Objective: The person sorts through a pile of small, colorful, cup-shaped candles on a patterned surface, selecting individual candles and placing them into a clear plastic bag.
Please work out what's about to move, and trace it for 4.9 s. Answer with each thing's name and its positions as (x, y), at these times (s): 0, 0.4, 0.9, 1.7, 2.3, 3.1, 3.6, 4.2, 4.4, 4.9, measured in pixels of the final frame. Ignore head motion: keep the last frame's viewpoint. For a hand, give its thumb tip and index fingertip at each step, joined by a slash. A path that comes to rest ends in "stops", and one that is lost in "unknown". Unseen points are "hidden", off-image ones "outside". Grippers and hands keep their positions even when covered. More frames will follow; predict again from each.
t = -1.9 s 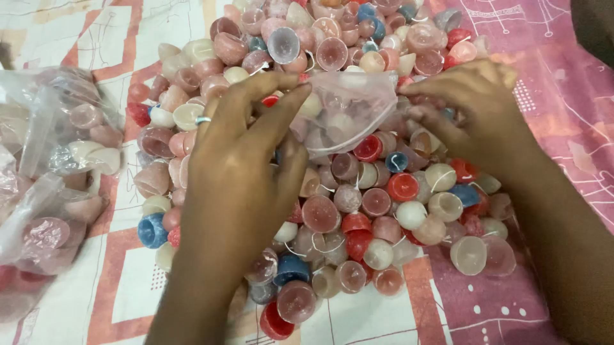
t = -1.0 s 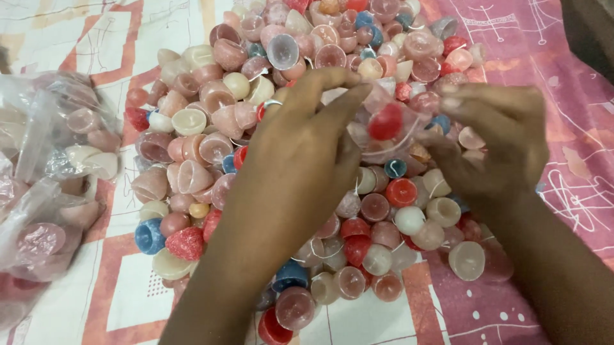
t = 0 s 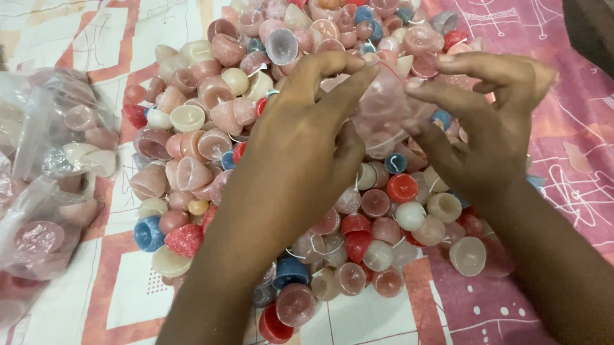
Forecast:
clear zip bag: (384, 110) (381, 93) (380, 98) (383, 103) (379, 108) (375, 109) (387, 113) (402, 141) (397, 145) (404, 153)
pink cup candle: (382, 98) (363, 100) (358, 102) (361, 106) hidden hidden hidden hidden hidden hidden
peach cup candle: hidden hidden hidden hidden (378, 121) (352, 115) hidden hidden hidden hidden
bright red cup candle: (403, 187) (403, 187) (403, 187) (403, 187) (403, 187) (414, 157) (354, 109) (364, 167) (364, 171) (371, 173)
left hand: (347, 128)/(371, 70) (337, 113)/(359, 44) (338, 119)/(361, 58) (338, 126)/(363, 65) (341, 129)/(371, 63) (341, 129)/(366, 64) (343, 123)/(347, 113) (381, 128)/(375, 100) (388, 132)/(370, 117) (392, 136)/(380, 128)
right hand: (405, 123)/(423, 94) (369, 194)/(361, 181) (331, 212)/(319, 184) (336, 226)/(323, 199) (392, 139)/(419, 119) (424, 184)/(407, 142) (416, 135)/(441, 105) (426, 133)/(434, 100) (422, 132)/(433, 119) (422, 132)/(431, 116)

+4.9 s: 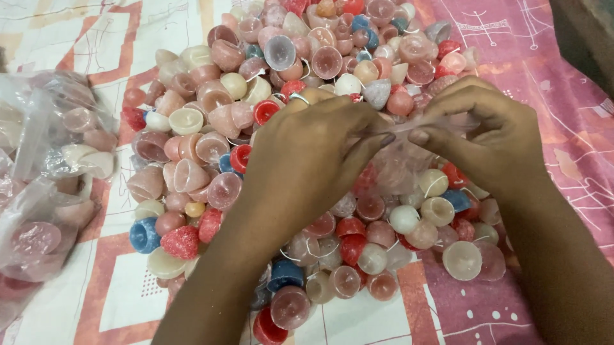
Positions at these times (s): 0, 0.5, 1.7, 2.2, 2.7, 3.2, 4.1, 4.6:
clear zip bag: (398, 158) (391, 151) (391, 176) (390, 181) (389, 196) (388, 198) (25, 260) outside
bright red cup candle: (365, 177) (360, 178) (358, 184) (356, 190) hidden hidden (5, 286) hidden
left hand: (386, 141)/(375, 133) (375, 133)/(378, 101) (371, 156)/(368, 142) (361, 153)/(375, 136) (378, 196)/(366, 169) (371, 187)/(365, 171) outside (93, 263)/(69, 236)
right hand: (416, 137)/(425, 122) (439, 120)/(453, 100) (427, 160)/(425, 141) (424, 191)/(416, 158) (416, 194)/(408, 175) (408, 211)/(411, 187) (418, 158)/(406, 136) (421, 148)/(409, 130)

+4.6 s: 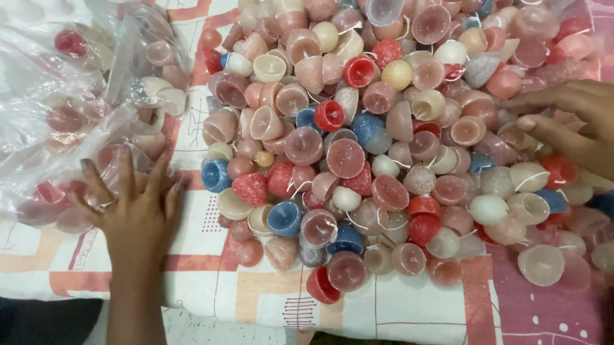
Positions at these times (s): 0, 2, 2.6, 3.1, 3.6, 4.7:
clear zip bag: (82, 192) hidden hidden hidden hidden (165, 193)
clear zip bag: hidden hidden hidden outside outside (484, 172)
right hand: (521, 123)/(509, 101) (598, 315)/outside outside outside outside (524, 150)/(543, 104)

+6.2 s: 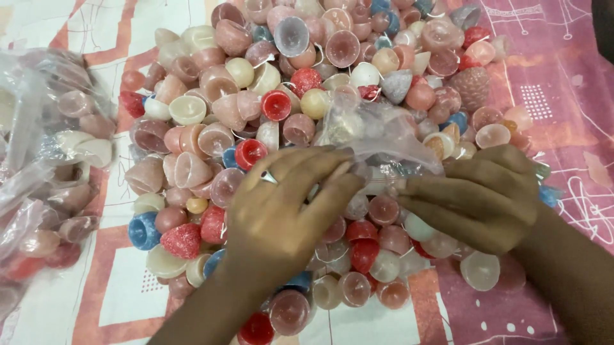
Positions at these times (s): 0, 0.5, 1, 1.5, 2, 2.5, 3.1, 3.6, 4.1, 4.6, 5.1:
clear zip bag: (376, 149) (386, 129) (375, 143) (384, 139) (412, 135) (418, 134) (414, 127) (413, 108) (413, 109) (418, 120) (418, 124)
cream candle with wick: (454, 181) (454, 181) (454, 181) (454, 181) (454, 181) (471, 160) (447, 125) (416, 103) (404, 110) (406, 119) (409, 128)
peach cup candle: hidden hidden hidden hidden hidden hidden hidden hidden (488, 81) (396, 114) (393, 118)
left hand: (343, 176)/(349, 164) (346, 196)/(367, 152) (390, 233)/(409, 203) (333, 195)/(364, 143) (358, 167)/(392, 109) (369, 172)/(407, 116) (380, 159)/(412, 100) (370, 149)/(391, 77) (368, 148)/(396, 76) (378, 151)/(411, 83) (375, 154)/(411, 87)
right hand: (414, 203)/(401, 200) (382, 245)/(376, 221) (382, 221)/(374, 179) (479, 167)/(467, 152) (462, 184)/(434, 154) (484, 185)/(457, 139) (428, 151)/(437, 122) (408, 145)/(406, 117) (477, 111)/(489, 66) (452, 131)/(465, 109) (456, 228)/(429, 190)

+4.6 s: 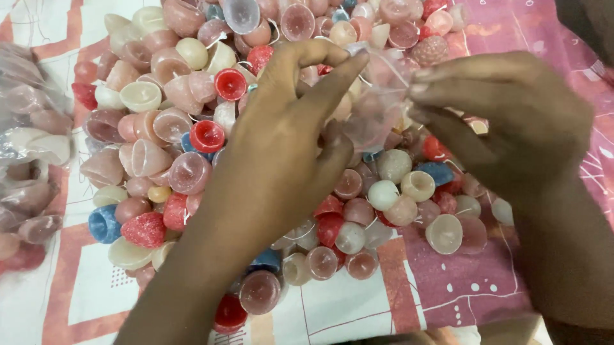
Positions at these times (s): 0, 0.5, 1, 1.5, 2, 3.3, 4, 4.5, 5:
clear zip bag: (374, 101) (375, 105) (365, 107) (372, 107) (374, 106) (378, 106) (390, 103) (389, 103) (388, 119)
cream candle with wick: (337, 99) (341, 109) (345, 119) (349, 114) hidden hidden hidden hidden hidden
pale pink round candle: (401, 210) (401, 210) (401, 210) (404, 211) (365, 111) hidden hidden hidden hidden
left hand: (337, 136)/(363, 61) (335, 139)/(364, 65) (337, 142)/(365, 65) (337, 145)/(365, 68) (341, 144)/(370, 67) (367, 91)/(350, 65) (386, 98)/(372, 74) (373, 99)/(365, 58) (359, 95)/(350, 58)
right hand: (414, 111)/(424, 86) (428, 210)/(401, 173) (392, 128)/(404, 92) (400, 226)/(396, 183) (390, 146)/(410, 108) (397, 81)/(414, 60) (411, 78)/(426, 44) (419, 67)/(440, 39) (410, 120)/(416, 78)

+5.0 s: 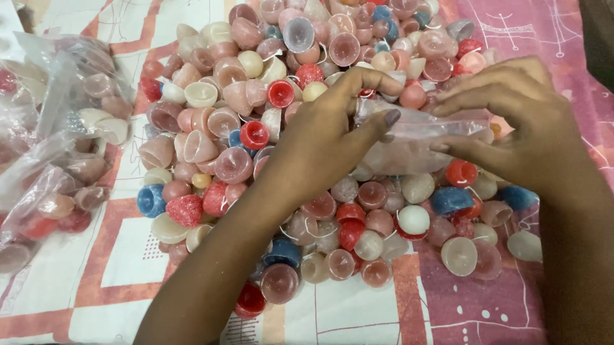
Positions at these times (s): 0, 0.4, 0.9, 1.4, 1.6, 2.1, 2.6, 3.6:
clear zip bag: (417, 142) (410, 152) (417, 153) (417, 166) (419, 171) (406, 177) (174, 62) (46, 110)
left hand: (395, 119)/(390, 89) (400, 141)/(394, 127) (391, 133)/(399, 122) (401, 173)/(395, 150) (402, 172)/(395, 155) (408, 161)/(399, 151) (96, 25)/(104, 19) (87, 117)/(69, 84)
right hand: (436, 146)/(445, 110) (435, 140)/(445, 125) (434, 161)/(430, 122) (427, 176)/(424, 144) (424, 178)/(421, 148) (426, 171)/(432, 152) (454, 104)/(449, 95) (435, 121)/(433, 107)

